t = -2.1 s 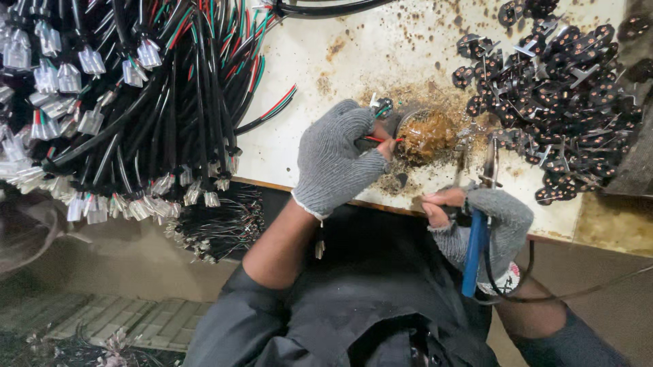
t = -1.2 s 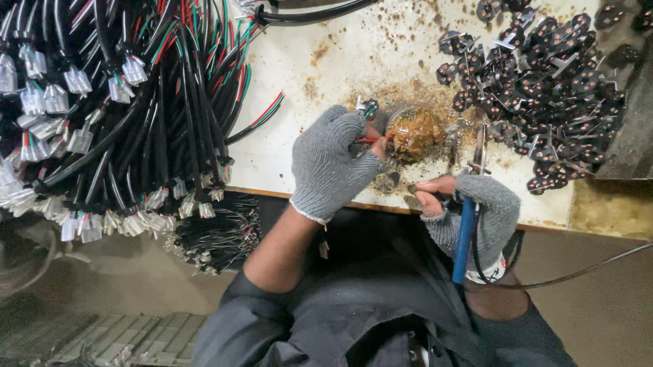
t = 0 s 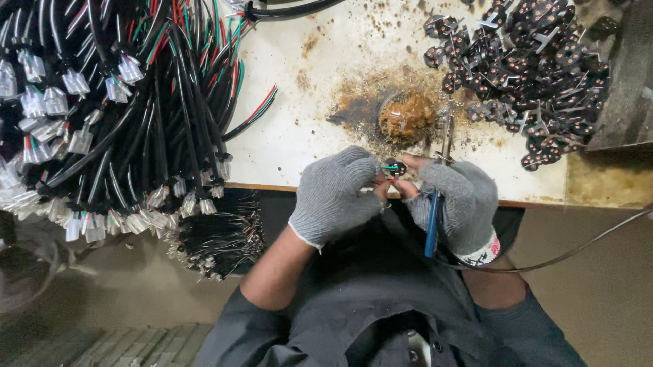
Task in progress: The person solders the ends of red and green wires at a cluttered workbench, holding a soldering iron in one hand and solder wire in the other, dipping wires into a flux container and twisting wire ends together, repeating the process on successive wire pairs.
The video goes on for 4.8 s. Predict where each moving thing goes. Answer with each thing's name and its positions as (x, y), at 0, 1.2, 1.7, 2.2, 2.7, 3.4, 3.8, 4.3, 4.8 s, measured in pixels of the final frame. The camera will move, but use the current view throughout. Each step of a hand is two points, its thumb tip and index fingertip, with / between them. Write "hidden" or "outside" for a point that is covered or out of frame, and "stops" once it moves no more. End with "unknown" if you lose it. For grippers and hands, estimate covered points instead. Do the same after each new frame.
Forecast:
blue-handled soldering iron: (438, 192) (438, 209) (450, 240) (448, 243) (457, 238) (451, 243) (454, 240) (490, 218) (468, 201)
black cable with coloured wires and contact disc: (373, 180) (379, 181) (384, 182) stops
right hand: (399, 181)/(407, 164) (399, 200)/(410, 176) (425, 227)/(428, 212) (424, 227)/(422, 215) (432, 228)/(436, 213) (426, 227)/(427, 215) (429, 229)/(438, 219) (470, 232)/(471, 201) (419, 195)/(426, 182)

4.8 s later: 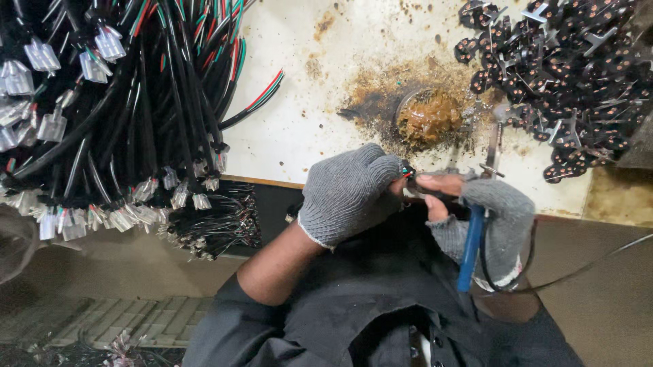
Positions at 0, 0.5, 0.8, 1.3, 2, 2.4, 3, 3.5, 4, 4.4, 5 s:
blue-handled soldering iron: (480, 209) (456, 196) (462, 198) (500, 181) (560, 163) (517, 147) (474, 191) (511, 204) (499, 197) (459, 187) (456, 188)
black cable with coloured wires and contact disc: (395, 180) (361, 189) (337, 204) hidden hidden hidden hidden hidden hidden hidden hidden
black contact disc with metal tab: hidden hidden hidden hidden hidden (488, 128) (406, 189) (398, 167) (405, 164) (410, 169) (406, 170)
left hand: (402, 182)/(392, 177) (368, 198)/(370, 170) (318, 222)/(320, 210) (493, 176)/(519, 167) (431, 267)/(422, 248) (405, 203)/(401, 188) (401, 196)/(399, 181) (392, 184)/(398, 176) (400, 189)/(412, 173) (290, 135)/(274, 144) (197, 135)/(177, 121)
right hand: (428, 197)/(436, 185) (413, 184)/(416, 173) (422, 181)/(432, 168) (440, 166)/(496, 161) (502, 135)/(562, 134) (480, 113)/(501, 112) (421, 196)/(470, 173) (458, 193)/(502, 179) (442, 181)/(474, 169) (411, 177)/(431, 171) (408, 178)/(431, 172)

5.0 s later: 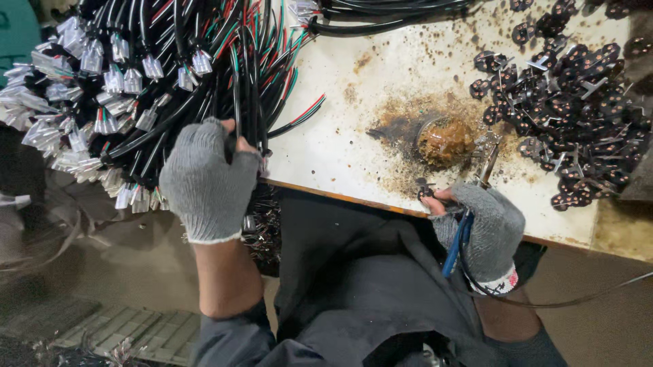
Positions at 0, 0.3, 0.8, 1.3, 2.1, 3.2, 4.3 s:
blue-handled soldering iron: (470, 212) (496, 220) (488, 216) (489, 223) (492, 222) (497, 239) (460, 221)
black cable with coloured wires and clear plug: (238, 117) (372, 216) (383, 226) (422, 217) (402, 210) (392, 210) (372, 196)
left hand: (247, 142)/(234, 128) (351, 233)/(355, 216) (361, 251)/(363, 236) (430, 231)/(436, 196) (426, 219)/(414, 210) (414, 209)/(400, 204) (400, 196)/(389, 190)
right hand: (426, 200)/(448, 195) (439, 224)/(473, 203) (427, 215)/(483, 196) (432, 217)/(472, 207) (441, 219)/(490, 205) (438, 223)/(498, 220) (420, 205)/(436, 196)

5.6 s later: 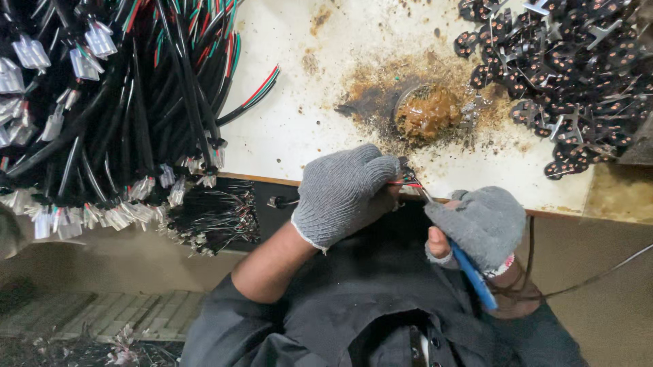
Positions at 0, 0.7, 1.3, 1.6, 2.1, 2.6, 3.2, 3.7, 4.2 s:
blue-handled soldering iron: (454, 245) (456, 245) (459, 247) (448, 250) (491, 207) (470, 186) (479, 205) (482, 206) (473, 207)
black contact disc with metal tab: (406, 172) (405, 172) (408, 173) (408, 175) (408, 171) (404, 168) (407, 173) (404, 168) (390, 156)
black cable with coloured wires and clear plug: (388, 183) (388, 183) (390, 183) (391, 185) (389, 182) (391, 184) (384, 198) (387, 197) (368, 193)
left hand: (394, 190)/(389, 182) (397, 193)/(387, 180) (398, 192)/(390, 180) (400, 194)/(390, 180) (400, 180)/(390, 179) (399, 194)/(390, 179) (399, 202)/(394, 196) (400, 206)/(394, 198) (403, 204)/(389, 198)
right hand: (427, 226)/(429, 213) (432, 226)/(429, 211) (433, 228)/(432, 215) (425, 229)/(429, 214) (461, 206)/(445, 194) (413, 187)/(444, 169) (425, 193)/(422, 187) (411, 199)/(424, 195) (412, 199)/(419, 195)

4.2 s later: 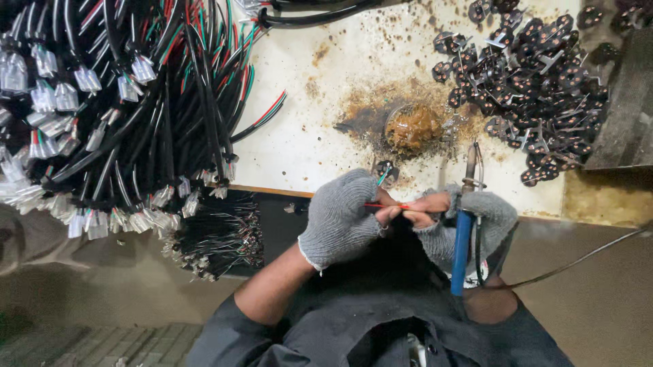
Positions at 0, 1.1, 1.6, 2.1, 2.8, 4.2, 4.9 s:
blue-handled soldering iron: (464, 217) (471, 199) (483, 213) (438, 210) (441, 210) (446, 252) (449, 252)
black contact disc with metal tab: (386, 170) (371, 112) (417, 200) (400, 194) (399, 187) (404, 185) (404, 184)
black cable with coloured wires and clear plug: (366, 206) (360, 150) (377, 222) (388, 201) (387, 196) stops
left hand: (399, 215)/(386, 209) (385, 156)/(374, 153) (402, 248)/(392, 236) (395, 219)/(386, 208) (395, 205)/(385, 192) (400, 199)/(391, 189) (400, 195)/(392, 187)
right hand: (407, 212)/(414, 207) (419, 188)/(465, 182) (411, 208)/(421, 188) (407, 199)/(407, 182) (402, 196)/(411, 180) (423, 238)/(424, 224) (426, 238)/(423, 224)

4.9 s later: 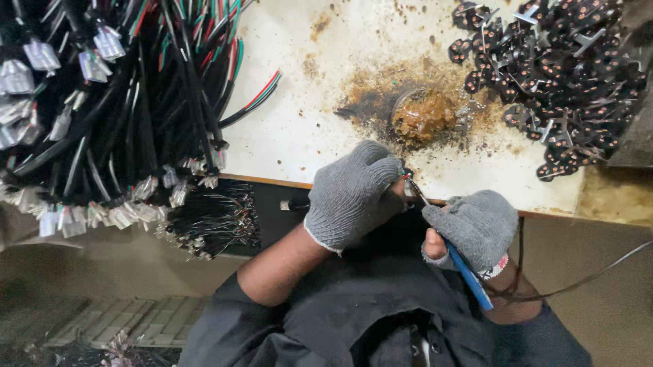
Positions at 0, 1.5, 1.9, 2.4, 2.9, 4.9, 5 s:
blue-handled soldering iron: (450, 244) (456, 246) (459, 243) (474, 205) (459, 203) (471, 200) (458, 197)
left hand: (402, 185)/(394, 176) (404, 178)/(396, 174) (404, 180)/(395, 175) (402, 177)/(394, 174) (400, 179)/(392, 177) outside outside
right hand: (427, 228)/(424, 214) (425, 231)/(431, 214) (431, 230)/(439, 213) (443, 195)/(450, 190) (417, 189)/(427, 179) (420, 190)/(433, 176) (414, 188)/(415, 177)

